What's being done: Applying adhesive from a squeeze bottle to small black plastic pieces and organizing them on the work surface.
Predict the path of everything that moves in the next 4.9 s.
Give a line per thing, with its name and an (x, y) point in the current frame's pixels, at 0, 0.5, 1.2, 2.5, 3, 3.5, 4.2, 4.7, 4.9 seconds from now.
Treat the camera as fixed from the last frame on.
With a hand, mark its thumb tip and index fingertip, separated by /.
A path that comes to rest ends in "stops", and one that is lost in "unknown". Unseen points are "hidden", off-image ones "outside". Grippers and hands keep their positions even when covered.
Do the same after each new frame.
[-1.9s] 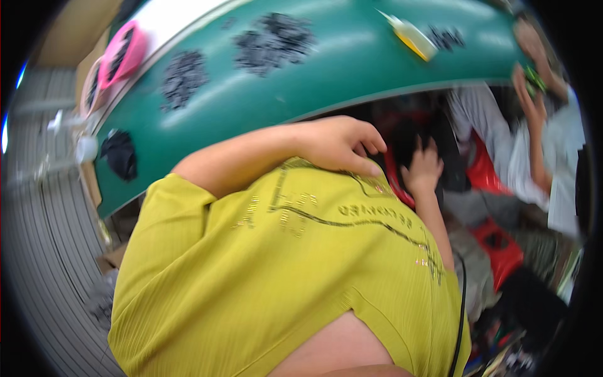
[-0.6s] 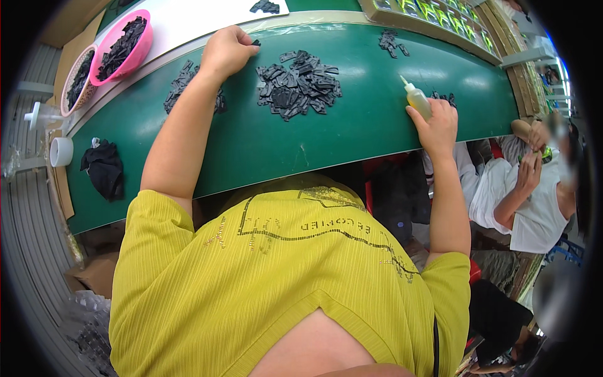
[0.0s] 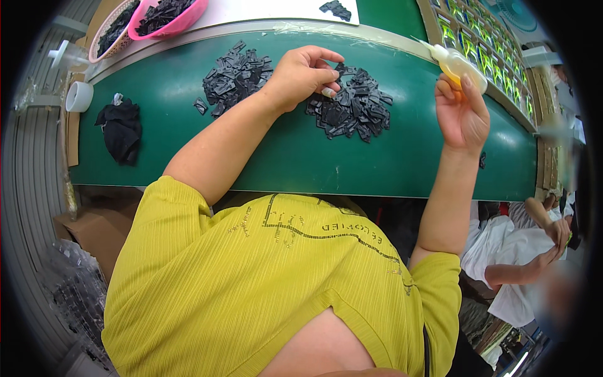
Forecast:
squeeze bottle of yellow glue: (460, 70) (410, 54) (387, 59) (385, 62) (383, 61) (380, 60) (382, 62) (379, 61) (410, 55)
right hand: (469, 82)/(468, 69) (410, 52)/(407, 42) (378, 58)/(386, 51) (374, 61)/(385, 53) (373, 60)/(384, 52) (370, 61)/(380, 53) (378, 63)/(381, 54) (377, 59)/(381, 52) (411, 52)/(409, 49)

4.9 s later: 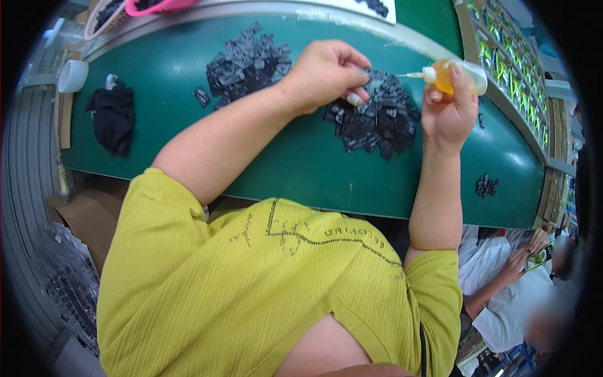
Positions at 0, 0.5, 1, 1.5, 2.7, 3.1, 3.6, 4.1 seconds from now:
squeeze bottle of yellow glue: (456, 77) (464, 79) (463, 75) (448, 75) (446, 68) (439, 69) (436, 67) (449, 68)
small black plastic piece: (368, 73) outside hidden hidden hidden hidden hidden hidden
small black plastic piece: hidden hidden hidden (379, 60) (382, 66) (380, 63) (382, 62) outside
left hand: (367, 76)/(367, 67) outside (369, 71)/(362, 56) (378, 68)/(383, 58) (381, 69)/(381, 59) (380, 65)/(379, 56) (380, 65)/(380, 57) outside
right hand: (453, 70)/(450, 66) (464, 71)/(460, 66) (463, 67)/(459, 62) (440, 65)/(438, 61) (435, 55)/(440, 54) (427, 60)/(429, 57) (420, 58)/(426, 56) (443, 57)/(441, 56)

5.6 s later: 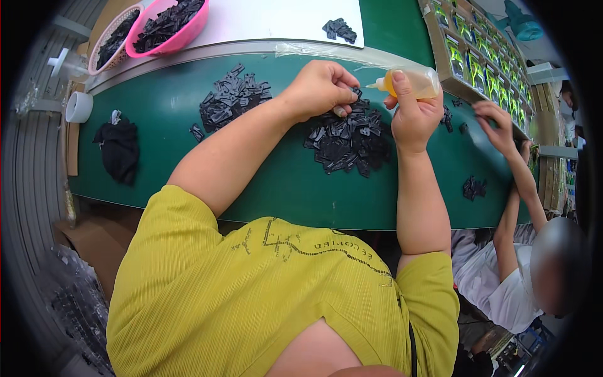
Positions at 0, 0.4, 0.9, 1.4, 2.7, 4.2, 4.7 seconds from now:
squeeze bottle of yellow glue: (411, 83) (411, 82) (410, 80) (409, 81) (424, 83) (417, 87) (410, 87)
left hand: (355, 96)/(355, 88) (356, 96)/(356, 88) (357, 96)/(356, 87) (357, 96)/(356, 88) (354, 88)/(355, 82) (319, 78)/(318, 71) (333, 100)/(330, 94)

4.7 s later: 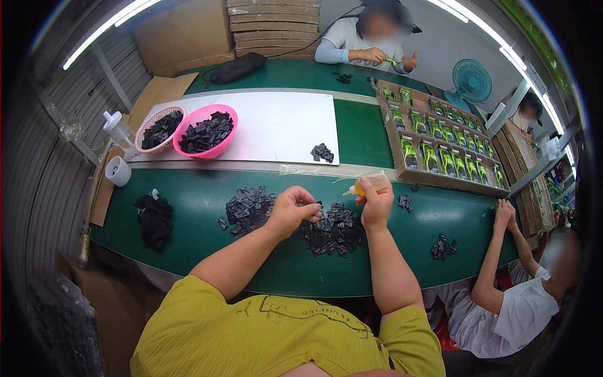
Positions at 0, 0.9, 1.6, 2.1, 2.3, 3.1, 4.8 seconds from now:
squeeze bottle of yellow glue: (371, 186) (373, 188) (372, 186) (367, 186) (374, 186) (358, 176) (360, 188)
small black plastic piece: (318, 205) (317, 196) (316, 200) (313, 203) (319, 202) (306, 209) (325, 202)
left hand: (317, 204)/(316, 200) (317, 200)/(318, 191) (316, 202)/(318, 195) (312, 206)/(316, 198) (316, 204)/(319, 196) (302, 200)/(305, 190) (324, 206)/(325, 198)
right hand: (365, 177)/(367, 177) (366, 180)/(368, 179) (365, 178)/(369, 177) (360, 179)/(362, 179) (365, 178)/(367, 181) (350, 171)/(355, 175) (349, 186)/(355, 180)

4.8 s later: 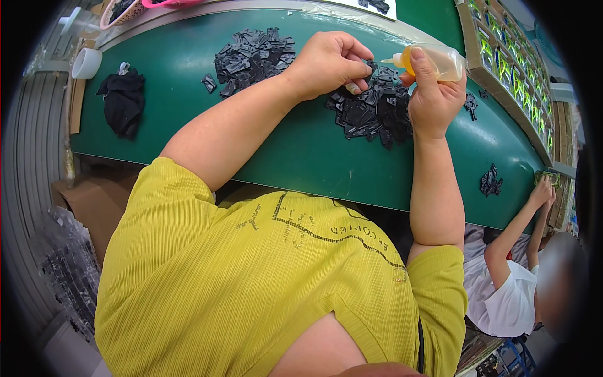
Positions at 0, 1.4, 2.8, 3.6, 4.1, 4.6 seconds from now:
squeeze bottle of yellow glue: (432, 63) (440, 63) (432, 65) (429, 64) (435, 68) (420, 69)
left hand: (370, 70)/(370, 59) (370, 64)/(369, 56) (364, 76)/(365, 67) (365, 81)/(367, 73) stops
right hand: (418, 54)/(426, 49) (426, 53)/(429, 50) (424, 56)/(421, 52) (414, 56)/(420, 51) (422, 60)/(426, 54) (404, 66)/(413, 57)

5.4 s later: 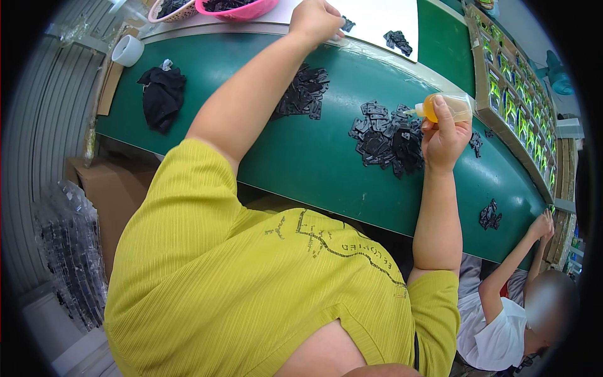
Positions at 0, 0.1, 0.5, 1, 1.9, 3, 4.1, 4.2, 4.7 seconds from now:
squeeze bottle of yellow glue: (447, 108) (449, 106) (446, 106) (451, 108) (436, 106) (433, 111) (466, 110) (476, 115) (459, 240)
small black plastic piece: hidden hidden hidden (382, 102) (386, 114) (384, 112) (348, 27) stops
left hand: (347, 22)/(343, 24) (339, 18)/(333, 19) (326, 74)/(317, 62) (381, 96)/(382, 92) (386, 117)/(385, 107) (385, 113)/(384, 106) (349, 17)/(338, 15) (403, 74)/(389, 55) (443, 240)/(476, 232)
right hand: (441, 101)/(442, 98) (442, 100)/(443, 97) (438, 97)/(439, 95) (445, 102)/(445, 97) (424, 99)/(432, 94) (419, 106)/(428, 98) (464, 103)/(461, 100) (482, 111)/(474, 107) (472, 242)/(462, 226)

